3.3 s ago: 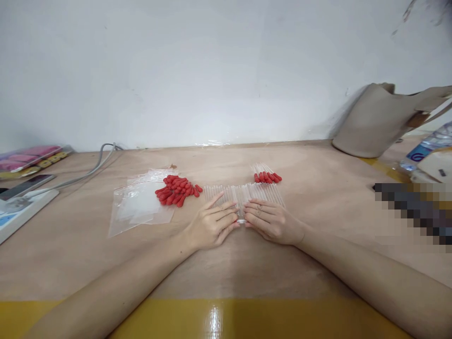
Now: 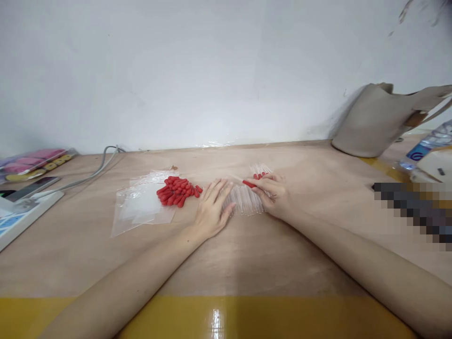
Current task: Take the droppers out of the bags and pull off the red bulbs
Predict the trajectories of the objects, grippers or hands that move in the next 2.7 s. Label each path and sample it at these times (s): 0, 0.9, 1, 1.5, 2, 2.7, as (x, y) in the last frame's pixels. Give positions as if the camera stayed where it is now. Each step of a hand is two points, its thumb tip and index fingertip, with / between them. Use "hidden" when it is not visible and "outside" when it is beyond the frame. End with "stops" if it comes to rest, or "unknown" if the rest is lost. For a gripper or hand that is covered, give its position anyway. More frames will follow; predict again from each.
red rubber bulb: (249, 185) (246, 203) (246, 206) (244, 218) (260, 206) hidden
clear dropper tube: (236, 179) (231, 217) (232, 216) (234, 217) (226, 208) (217, 192)
left hand: (233, 204)/(234, 185) (230, 217)/(227, 219) (230, 218)/(227, 221) (229, 220)/(228, 222) (221, 212)/(222, 215) (217, 199)/(222, 199)
right hand: (255, 188)/(248, 182) (240, 216)/(239, 212) (240, 216)/(239, 212) (245, 216)/(244, 214) (262, 203)/(257, 202) (279, 184)/(284, 187)

